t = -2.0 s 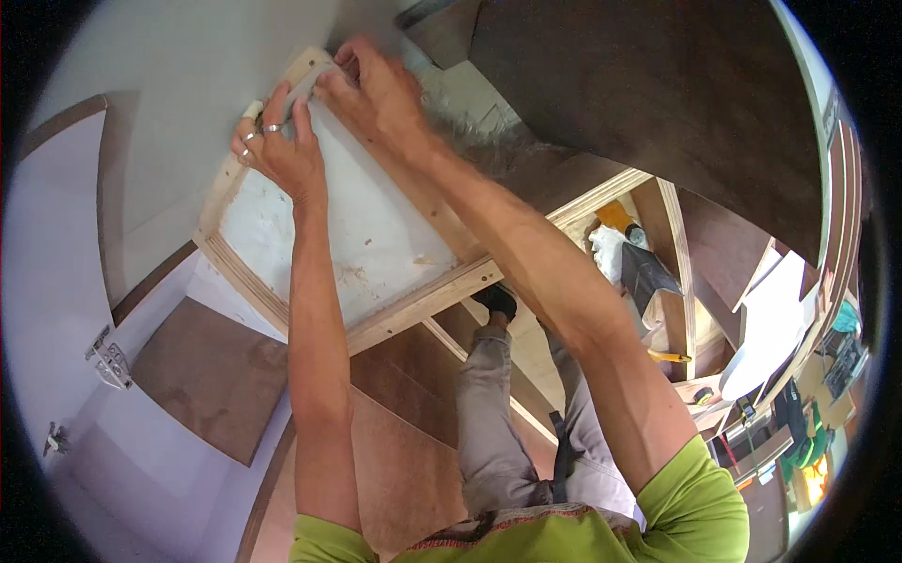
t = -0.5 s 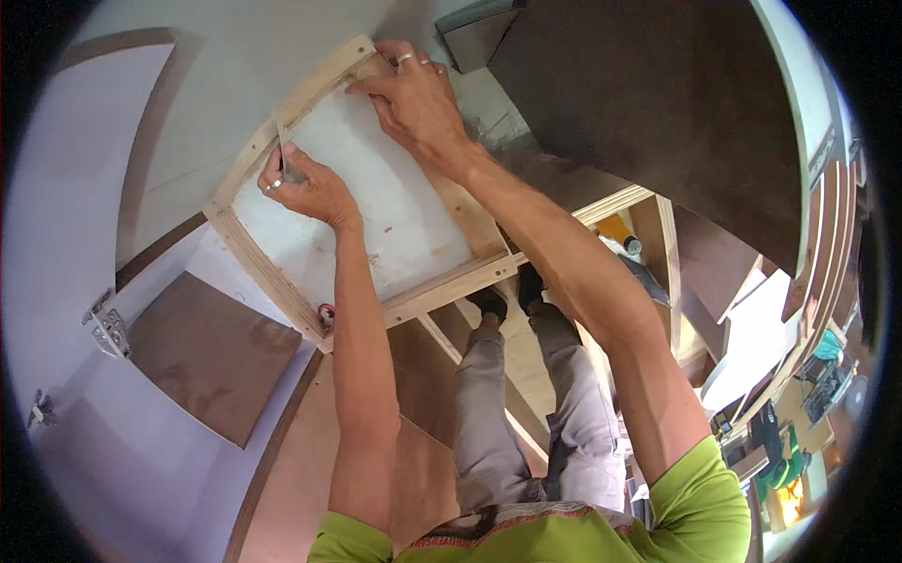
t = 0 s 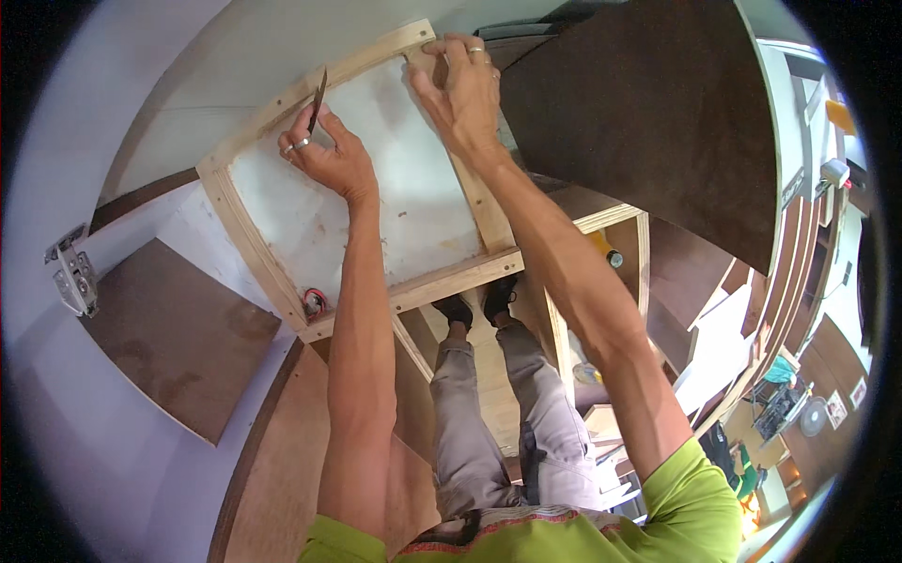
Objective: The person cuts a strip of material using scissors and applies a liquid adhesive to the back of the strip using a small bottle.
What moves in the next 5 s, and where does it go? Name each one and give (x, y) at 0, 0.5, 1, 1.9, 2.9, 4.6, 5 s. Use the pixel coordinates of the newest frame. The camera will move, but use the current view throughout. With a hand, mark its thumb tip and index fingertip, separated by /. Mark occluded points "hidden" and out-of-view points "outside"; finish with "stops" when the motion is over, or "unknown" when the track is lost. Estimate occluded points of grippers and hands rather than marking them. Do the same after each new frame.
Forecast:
right hand: (418, 74)/(429, 52) (411, 59)/(432, 53) (414, 60)/(427, 58) (470, 67)/(475, 67) (428, 58)/(425, 49) (453, 52)/(449, 41) (433, 58)/(435, 50)

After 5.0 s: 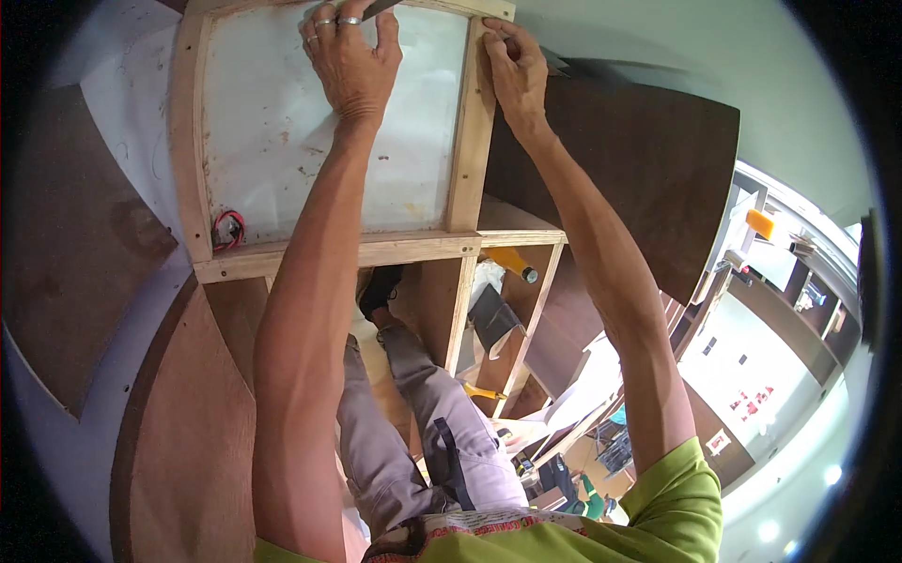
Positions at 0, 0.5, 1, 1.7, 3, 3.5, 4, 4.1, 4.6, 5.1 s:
right hand: (490, 32)/(489, 27) (482, 18)/(481, 20) (486, 20)/(486, 17) (488, 35)/(489, 37) (482, 29)/(491, 16) (481, 27)/(484, 16) (485, 22)/(491, 13) (484, 22)/(488, 13) (491, 23)/(491, 17) (520, 51)/(518, 38)

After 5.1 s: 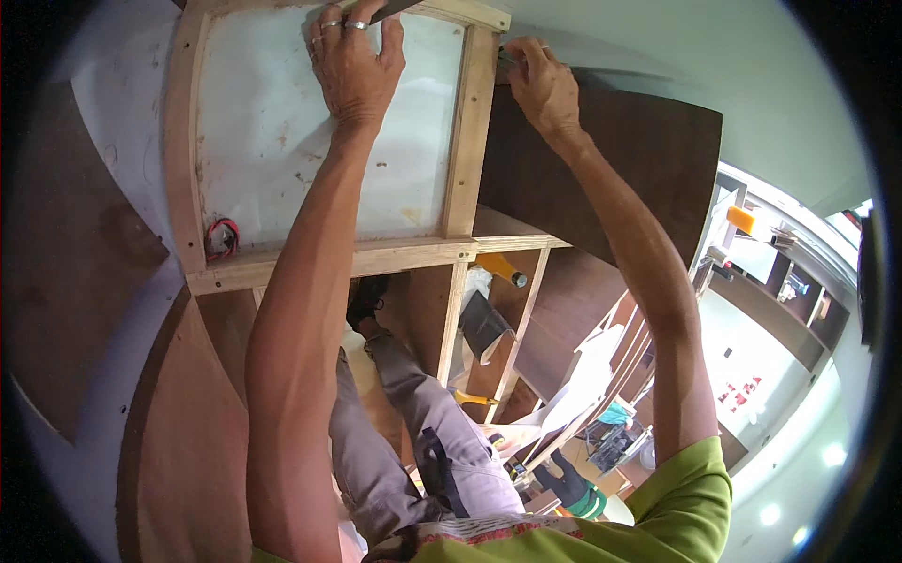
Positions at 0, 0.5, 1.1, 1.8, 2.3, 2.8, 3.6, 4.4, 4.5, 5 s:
notched laminate strip: (392, 10) (394, 7) (398, 5) (389, 3) (418, 15) (465, 17) stops
left hand: (389, 22)/(378, 0) (386, 20)/(380, 0) (386, 21)/(378, 2) (389, 14)/(374, 3) (405, 25)/(411, 11) (449, 9)/(458, 1) (445, 7)/(465, 2) (445, 9)/(466, 6) (443, 9)/(462, 7) (430, 13)/outside
right hand: (515, 61)/(513, 48) (429, 86)/(440, 47) (451, 68)/(467, 39) (470, 63)/(488, 49) (481, 122)/(492, 102) (503, 54)/(507, 37) (511, 45)/(505, 28) (502, 40)/(501, 26) stops

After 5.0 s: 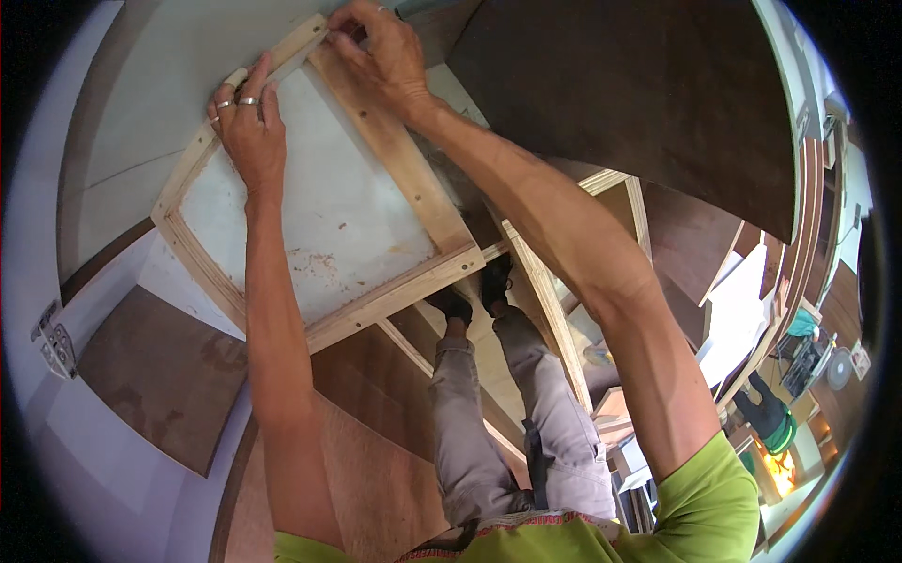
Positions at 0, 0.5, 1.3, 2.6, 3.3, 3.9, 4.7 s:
notched laminate strip: (293, 61) (288, 62) (281, 74) (238, 107) (258, 102) (598, 360) (614, 457)
left hand: (277, 79)/(272, 53) (276, 81)/(266, 58) (280, 77)/(255, 74) (259, 95)/(252, 97) (251, 134)/(241, 139) (562, 384)/(551, 373) (625, 452)/(617, 450)
right hand: (339, 30)/(343, 22) (326, 45)/(349, 37) (327, 47)/(349, 51) (321, 52)/(345, 51) (527, 270)/(524, 255) (626, 396)/(619, 365) (610, 464)/(614, 456)

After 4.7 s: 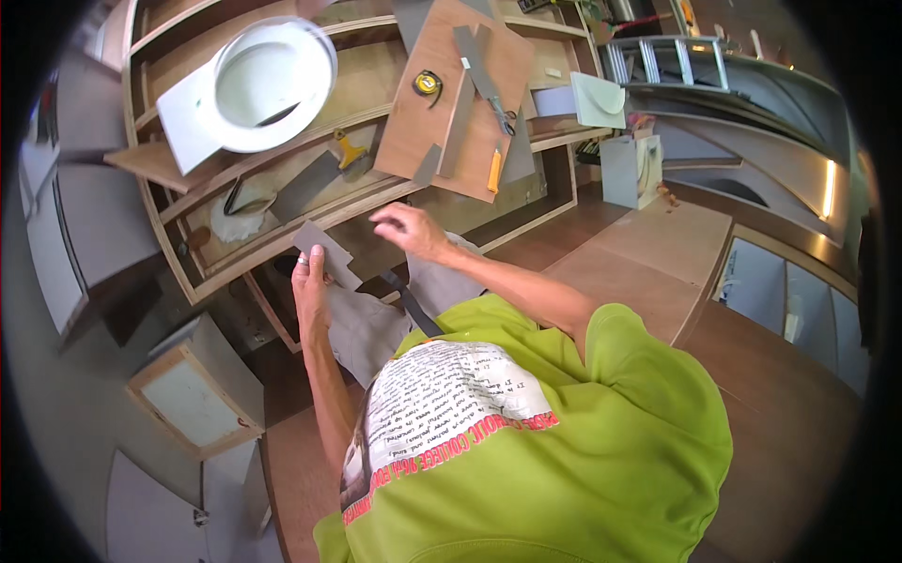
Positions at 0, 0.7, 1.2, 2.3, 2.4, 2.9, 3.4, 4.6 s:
notched laminate strip: (327, 255) (470, 131) (453, 108) (557, 158) (568, 152) (624, 114) (638, 75) (604, 91)
black-handled scissors: (502, 117) (494, 121) (504, 123) (592, 267) (598, 262) (637, 225) (640, 201) (656, 94)
left hand: (317, 246)/(325, 247) (468, 120)/(467, 129) (445, 99)/(446, 111) (555, 138)/(525, 177) (571, 130)/(536, 172) (629, 93)/(594, 137) (646, 56)/(606, 100) (620, 78)/(568, 98)
right hand: (383, 228)/(379, 220) (497, 134)/(500, 119) (509, 136)/(510, 131) (564, 285)/(530, 244) (564, 284)/(536, 243) (596, 252)/(566, 209) (592, 226)/(573, 190) (596, 128)/(617, 82)

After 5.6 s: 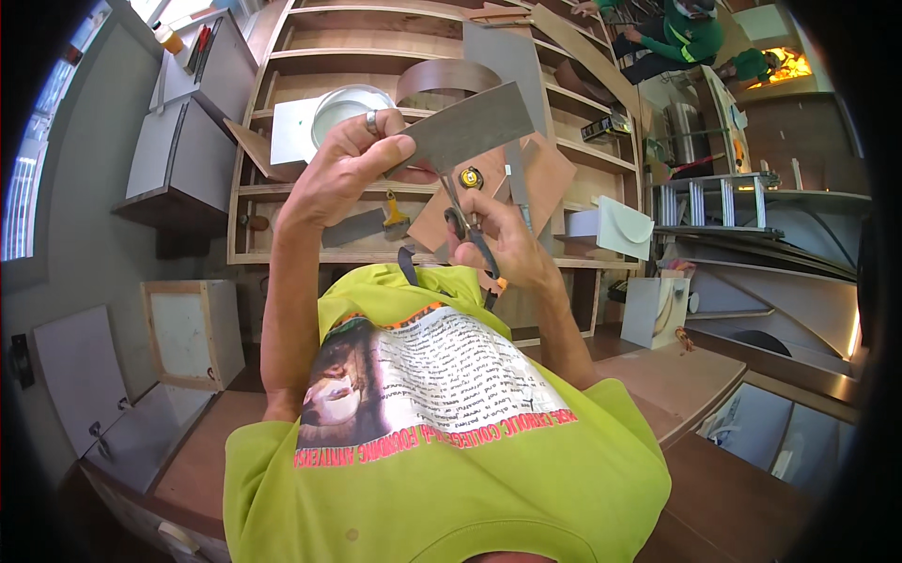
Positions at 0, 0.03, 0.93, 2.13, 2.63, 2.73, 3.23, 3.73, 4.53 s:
notched laminate strip: (462, 131) (461, 132) (466, 144) (477, 141) (478, 138) (478, 140) (479, 144) (485, 154) (487, 167)
left hand: (411, 140)/(401, 158) (411, 141)/(402, 158) (414, 156)/(396, 173) (423, 149)/(401, 163) (428, 152)/(406, 166) (428, 152)/(403, 168) (425, 157)/(399, 172) (429, 171)/(402, 188) (428, 188)/(395, 189)
right hand: (451, 259)/(458, 234) (449, 260)/(456, 234) (438, 260)/(449, 236) (446, 252)/(457, 238) (448, 248)/(455, 235) (448, 249)/(455, 236) (446, 259)/(461, 241) (444, 269)/(461, 249) (445, 276)/(456, 251)

